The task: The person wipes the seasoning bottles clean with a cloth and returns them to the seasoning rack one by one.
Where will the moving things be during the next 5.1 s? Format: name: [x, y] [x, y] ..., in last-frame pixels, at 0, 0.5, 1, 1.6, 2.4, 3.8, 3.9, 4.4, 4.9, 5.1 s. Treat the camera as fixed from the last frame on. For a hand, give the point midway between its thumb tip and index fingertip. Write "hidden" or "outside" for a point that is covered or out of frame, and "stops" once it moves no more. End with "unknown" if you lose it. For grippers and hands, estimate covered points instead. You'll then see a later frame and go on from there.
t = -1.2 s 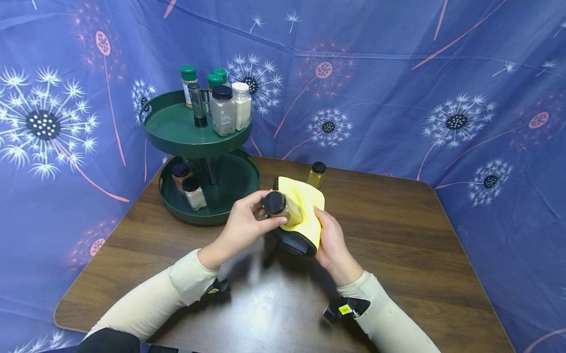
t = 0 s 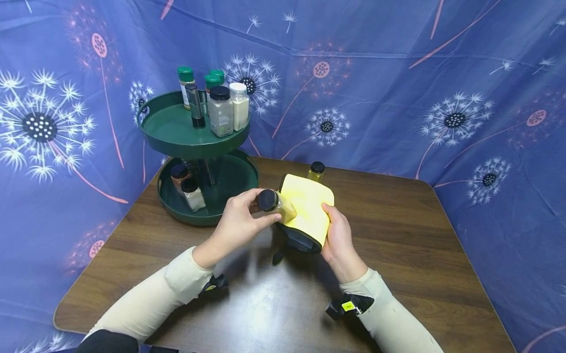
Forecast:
black-capped jar of tan seasoning: [276, 205] [257, 198] [227, 193] [218, 195] [211, 197] hidden hidden [207, 196] stops
yellow cleaning cloth: [305, 211] [306, 209] [303, 211] [305, 211] [305, 214] [312, 216] [313, 216] [317, 219] [324, 221] [325, 222]
left hand: [282, 208] [265, 201] [233, 191] [222, 194] [216, 196] [225, 177] [236, 175] [286, 174] [310, 167] [313, 166]
right hand: [325, 202] [324, 201] [320, 204] [323, 202] [324, 206] [330, 208] [331, 209] [336, 211] [343, 212] [345, 214]

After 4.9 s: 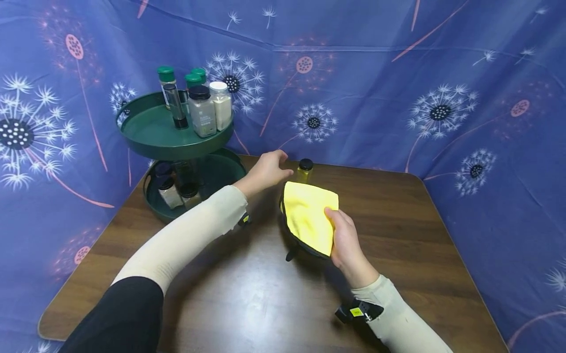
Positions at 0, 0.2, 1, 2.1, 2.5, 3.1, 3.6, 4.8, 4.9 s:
black-capped jar of yellow seasoning: [304, 171] [304, 171] [304, 169] [290, 163] [278, 191] [273, 223] [272, 230] hidden hidden
yellow cleaning cloth: [310, 218] [311, 219] [311, 222] [316, 222] [314, 221] [308, 214] [300, 213] [271, 212] [269, 216]
left hand: [296, 164] [300, 163] [310, 170] [298, 164] [288, 192] [283, 225] [282, 232] stops
right hand: [328, 209] [330, 210] [330, 213] [334, 214] [334, 213] [324, 207] [315, 207] [275, 230] [282, 232]

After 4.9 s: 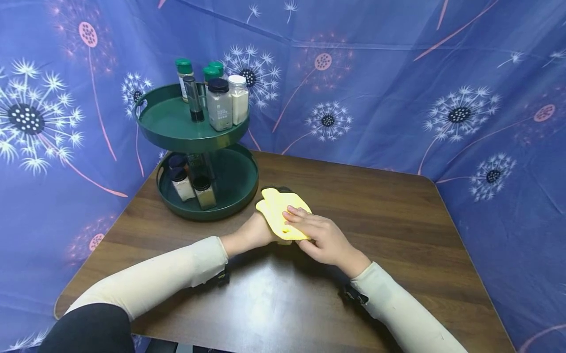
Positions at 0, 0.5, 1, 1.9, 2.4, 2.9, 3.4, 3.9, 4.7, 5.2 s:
yellow cleaning cloth: [283, 213] [286, 214] [285, 219] [284, 220] [298, 215] [302, 224] [304, 224] [307, 216] stops
right hand: [295, 230] [294, 220] [300, 233] [299, 236] [308, 216] [312, 224] [314, 226] [320, 217] [324, 212] [325, 211]

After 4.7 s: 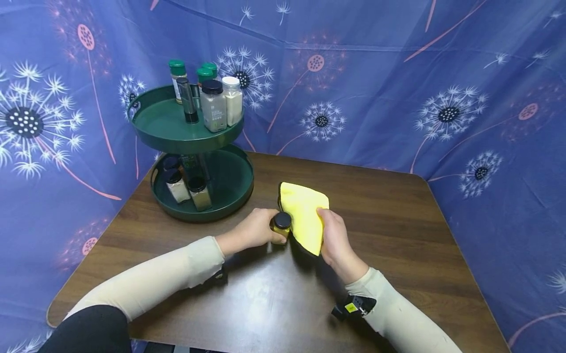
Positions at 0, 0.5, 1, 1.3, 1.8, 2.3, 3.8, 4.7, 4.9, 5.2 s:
yellow cleaning cloth: [303, 216] [305, 215] [298, 214] [297, 223] [298, 219] [298, 209] [302, 211] [291, 212] [293, 219] [295, 206]
right hand: [318, 211] [320, 210] [310, 215] [308, 221] [309, 216] [312, 207] [319, 206] [302, 212] [302, 216] [308, 204]

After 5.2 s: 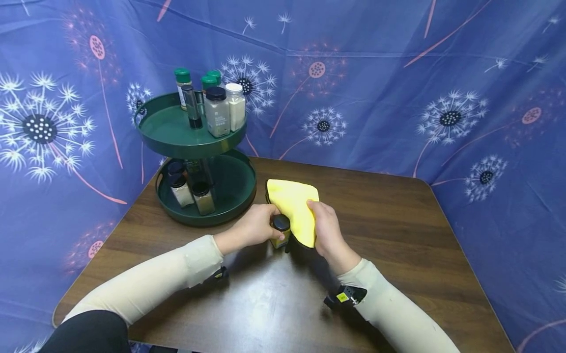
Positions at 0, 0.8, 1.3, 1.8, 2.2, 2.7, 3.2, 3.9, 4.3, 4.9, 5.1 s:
right hand: [309, 207] [309, 209] [309, 213] [320, 203] [324, 200] [319, 202] [307, 218] [308, 218] [313, 208] [311, 214] [318, 206]

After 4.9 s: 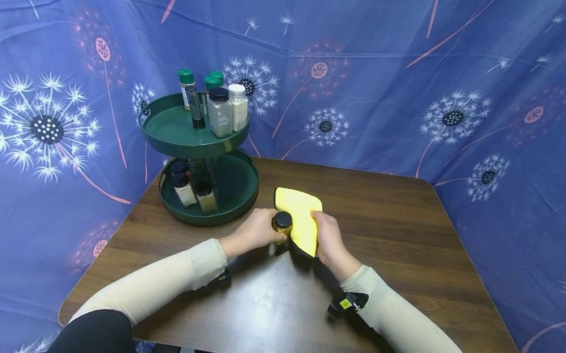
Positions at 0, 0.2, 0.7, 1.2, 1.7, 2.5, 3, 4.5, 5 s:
black-capped jar of yellow seasoning: [282, 227] [283, 227] [281, 219] [285, 205] [289, 209] [290, 209] [284, 203] [282, 203] [279, 205]
yellow cleaning cloth: [300, 218] [303, 212] [313, 209] [304, 208] [297, 223] [304, 213] [298, 227] stops
left hand: [288, 234] [288, 233] [287, 222] [291, 208] [296, 212] [296, 212] [291, 206] [289, 207] [284, 208]
right hand: [313, 214] [320, 206] [326, 207] [315, 201] [311, 209] [319, 206] [316, 216] [319, 214] [321, 217]

